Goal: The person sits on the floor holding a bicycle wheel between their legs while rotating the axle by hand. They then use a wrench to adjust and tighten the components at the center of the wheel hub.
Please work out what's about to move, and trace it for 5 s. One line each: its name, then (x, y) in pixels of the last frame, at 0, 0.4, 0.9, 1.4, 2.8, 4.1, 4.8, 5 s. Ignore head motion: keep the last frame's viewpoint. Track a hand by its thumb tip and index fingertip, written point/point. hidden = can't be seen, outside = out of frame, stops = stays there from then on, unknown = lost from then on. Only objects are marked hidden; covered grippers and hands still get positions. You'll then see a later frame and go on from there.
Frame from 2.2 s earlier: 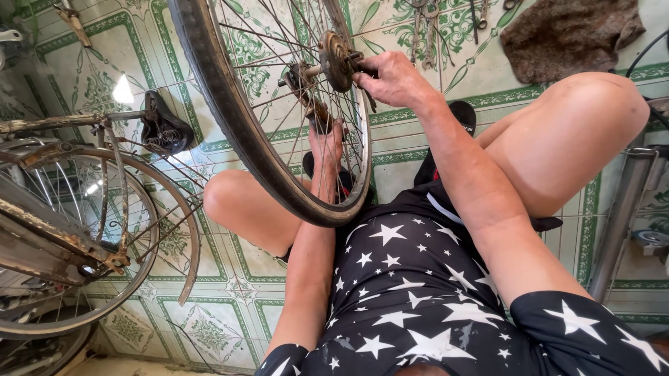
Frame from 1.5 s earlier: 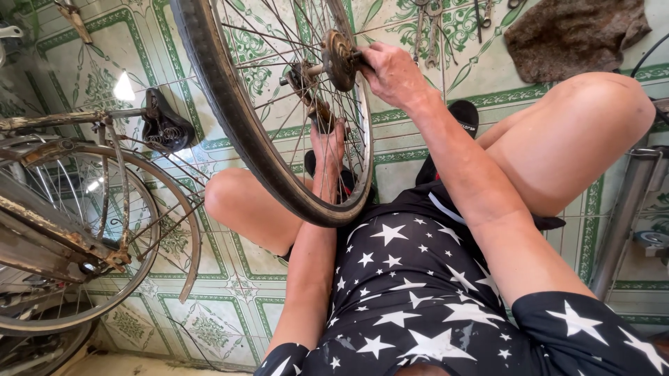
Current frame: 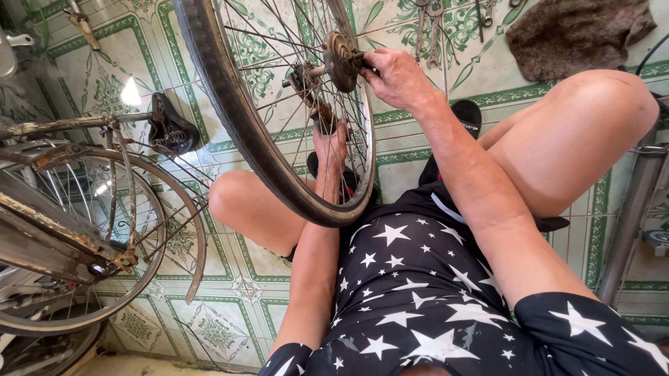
small dark wrench: (367, 65) (361, 59) (377, 75) (372, 83) (361, 60) (367, 70) (373, 75) (375, 81)
left hand: (341, 122)/(330, 109) (343, 121)/(329, 105) (342, 123)/(328, 107) (326, 119)/(331, 108) (333, 120)/(328, 106) (343, 124)/(330, 109) (338, 122)/(330, 108) (325, 120)/(330, 110)
right hand: (363, 70)/(362, 63) (363, 64)/(356, 47) (372, 75)/(369, 66) (364, 79)/(360, 68) (359, 63)/(353, 48) (364, 74)/(363, 69) stops

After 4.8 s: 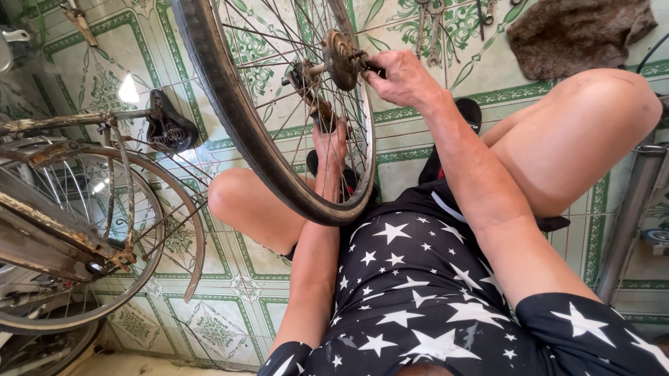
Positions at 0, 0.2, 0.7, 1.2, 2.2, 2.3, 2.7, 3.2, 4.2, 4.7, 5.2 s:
small dark wrench: (374, 71) (376, 77) (372, 81) (368, 64) (373, 82) (373, 81) (371, 81) (371, 65) (376, 84) (376, 82) (365, 59)
right hand: (368, 74)/(365, 65) (365, 74)/(360, 63) (362, 72)/(360, 71) (364, 66)/(363, 63) (364, 75)/(362, 71) (364, 75)/(362, 73) (360, 76)/(360, 74) (369, 67)/(367, 65) (366, 76)/(362, 69) (366, 73)/(364, 70) (366, 63)/(358, 50)

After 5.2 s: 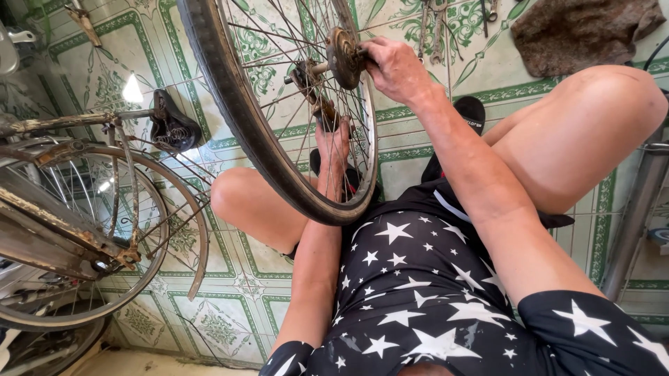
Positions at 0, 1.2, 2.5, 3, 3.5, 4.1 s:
small dark wrench: (365, 55) (374, 81) (379, 75) (377, 81) (372, 62) (375, 60)
left hand: (332, 115)/(334, 102) (346, 117)/(332, 102) (341, 118)/(330, 103) (346, 118)/(332, 101) (346, 119)/(332, 102) (338, 117)/(331, 103)
right hand: (366, 60)/(358, 47) (363, 71)/(362, 69) (371, 73)/(369, 64) (364, 73)/(366, 71) (370, 66)/(367, 62) (369, 65)/(363, 53)

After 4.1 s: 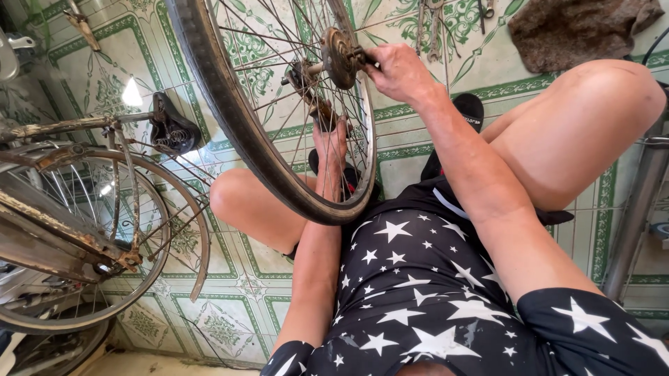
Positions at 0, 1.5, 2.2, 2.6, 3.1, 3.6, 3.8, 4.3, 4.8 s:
small dark wrench: (370, 61) (364, 57) (373, 80) (372, 66) (364, 57) (379, 76) (376, 77) (371, 59) (364, 54)
right hand: (365, 65)/(358, 54) (363, 61)/(356, 44) (363, 73)/(359, 66) (366, 70)/(360, 63) (365, 60)/(358, 45) (368, 72)/(366, 59) (364, 73)/(362, 58) (367, 65)/(361, 55) (364, 58)/(356, 40)

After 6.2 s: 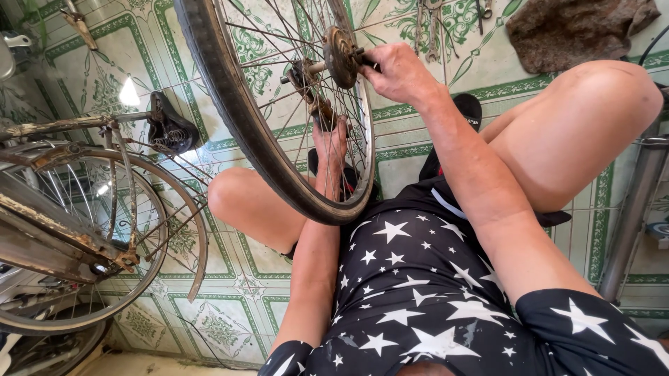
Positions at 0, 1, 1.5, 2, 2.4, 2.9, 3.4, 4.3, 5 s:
small dark wrench: (370, 63) (376, 75) (373, 77) (365, 57) (370, 60) (376, 76) (370, 59) (379, 72) (374, 77)

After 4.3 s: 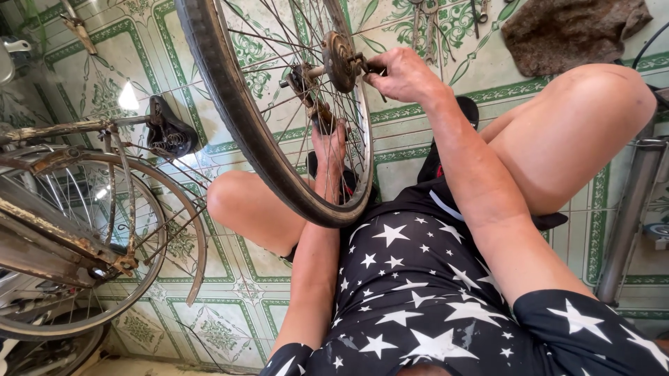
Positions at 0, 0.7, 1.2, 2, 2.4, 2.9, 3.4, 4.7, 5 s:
small dark wrench: (376, 75) (371, 81) (369, 64) (369, 57) (371, 81) (370, 84) (363, 61) (372, 80) (365, 64)
right hand: (368, 77)/(365, 63) (361, 76)/(355, 65) (363, 69)/(358, 63) (366, 60)/(363, 48) (365, 80)/(364, 64) (360, 78)/(356, 67) (361, 65)/(356, 53) (362, 76)/(358, 64) (362, 68)/(360, 60)

